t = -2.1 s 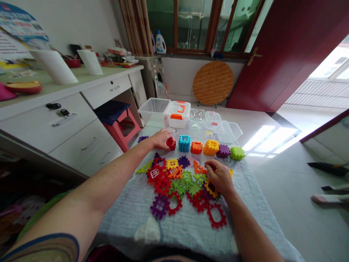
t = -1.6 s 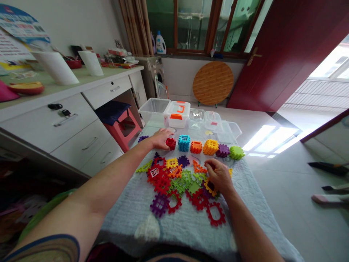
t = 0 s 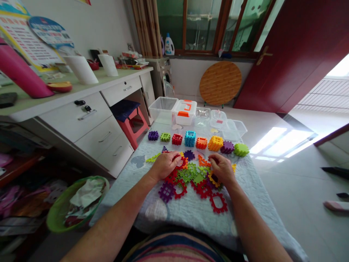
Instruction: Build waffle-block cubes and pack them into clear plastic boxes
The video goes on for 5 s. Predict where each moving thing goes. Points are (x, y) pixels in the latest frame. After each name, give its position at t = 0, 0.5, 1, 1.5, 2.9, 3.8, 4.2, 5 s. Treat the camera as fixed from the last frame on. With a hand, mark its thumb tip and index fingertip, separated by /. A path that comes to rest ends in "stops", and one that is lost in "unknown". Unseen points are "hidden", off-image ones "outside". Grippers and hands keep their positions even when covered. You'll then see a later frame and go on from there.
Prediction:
red waffle tile with white window: (177, 160) (178, 162) (178, 162) (178, 162) (178, 162) (181, 154) stops
purple lattice waffle tile: (166, 191) (166, 191) (168, 188) (172, 181) (198, 162) (200, 171) stops
left hand: (181, 158)/(181, 160) (168, 173)/(173, 162) (167, 179)/(176, 167) (166, 172)/(168, 173) (174, 158)/(172, 152) (180, 152)/(185, 148) (179, 158)/(185, 147) (176, 158)/(186, 148)
right hand: (211, 159)/(207, 160) (211, 159)/(207, 160) (211, 159)/(208, 159) (211, 160)/(207, 160) (198, 165)/(197, 164) (206, 159)/(206, 163) stops

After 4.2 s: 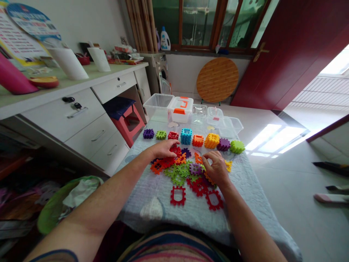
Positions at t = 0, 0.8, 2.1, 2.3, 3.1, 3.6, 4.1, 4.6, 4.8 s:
red waffle tile with white window: (175, 151) (176, 151) (175, 133) stops
purple lattice waffle tile: (196, 169) (196, 169) (196, 169) (196, 169) (197, 168) (196, 165) (196, 166) (226, 144) (235, 139)
left hand: (175, 156)/(181, 145) (172, 156)/(182, 146) (172, 141)/(180, 131) (172, 141)/(179, 131) (155, 150)/(156, 149) (154, 151)/(157, 150) stops
right hand: (203, 157)/(202, 161) (202, 158)/(202, 162) (202, 157)/(202, 162) (203, 158)/(202, 162) (193, 174)/(192, 163) (195, 165)/(196, 155) (195, 170)/(193, 156) (225, 148)/(228, 137) (231, 144)/(232, 133)

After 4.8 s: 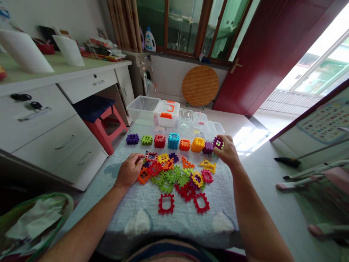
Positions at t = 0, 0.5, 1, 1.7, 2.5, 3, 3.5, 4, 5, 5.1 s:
purple lattice waffle tile: (218, 143) (209, 146) stops
dark purple solid waffle tile: (173, 157) (173, 157) (173, 157) (181, 160) (163, 174) stops
dark purple solid waffle tile: hidden hidden hidden hidden hidden (142, 171) (155, 191) (154, 193) (163, 172) (163, 172)
orange lattice waffle tile: (143, 175) (143, 175) (143, 175) (143, 175) (145, 175) (138, 177) (146, 183) stops
left hand: (142, 160)/(145, 158) (143, 160)/(146, 158) (146, 161)/(148, 160) (142, 157)/(146, 155) (155, 173)/(155, 161) (141, 179)/(146, 164) (143, 170)/(148, 169) (154, 204)/(160, 184) (167, 180)/(164, 167) (167, 180)/(164, 167)
right hand: (215, 148)/(215, 137) (210, 150)/(206, 141) (188, 158)/(183, 155) (182, 160)/(182, 164) (187, 159)/(185, 159) (191, 159)/(187, 159) stops

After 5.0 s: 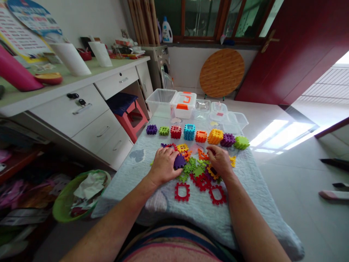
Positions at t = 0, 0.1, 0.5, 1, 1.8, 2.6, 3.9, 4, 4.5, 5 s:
dark purple solid waffle tile: (179, 162) (179, 162) (180, 162) (180, 161) (151, 125) stops
dark purple solid waffle tile: (178, 161) (179, 161) (179, 161) (180, 160) (151, 124) stops
left hand: (182, 169)/(180, 156) (182, 168)/(179, 157) (182, 169)/(178, 157) (180, 167)/(179, 156) (150, 130)/(152, 123) (150, 134)/(155, 123) (170, 169)/(176, 162) (171, 171)/(174, 162) (169, 165)/(171, 163) (164, 156)/(167, 156)

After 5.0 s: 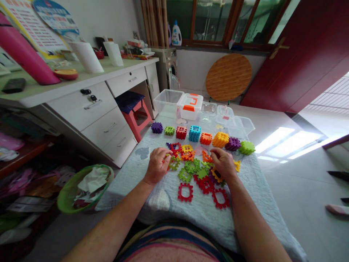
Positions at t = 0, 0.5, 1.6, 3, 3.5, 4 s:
left hand: (169, 155)/(172, 155) (179, 162)/(185, 158) (191, 167)/(190, 168) (187, 164)/(187, 163) (176, 152)/(175, 157) (171, 154)/(171, 158)
right hand: (212, 153)/(209, 153) (213, 153)/(209, 153) (213, 153)/(209, 154) (199, 159)/(196, 161) (209, 161)/(200, 156) (217, 155)/(211, 155)

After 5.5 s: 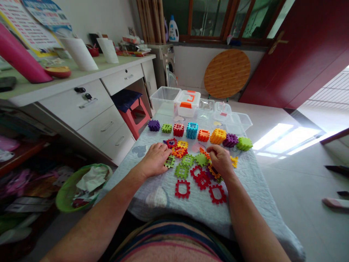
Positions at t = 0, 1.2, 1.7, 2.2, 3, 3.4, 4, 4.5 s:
green lattice waffle tile: (169, 162) (166, 125) stops
left hand: (166, 165)/(171, 158) (164, 130)/(165, 122) (165, 133)/(168, 124) (168, 128)/(170, 117) (181, 166)/(184, 162) (174, 159)/(180, 157) (180, 175)/(182, 168) (182, 159)/(186, 158)
right hand: (212, 152)/(206, 153) (212, 152)/(206, 153) (211, 152)/(206, 153) (213, 152)/(207, 152) (214, 153)/(208, 152) (200, 164)/(199, 153) (202, 157)/(202, 153) (200, 165)/(197, 154)

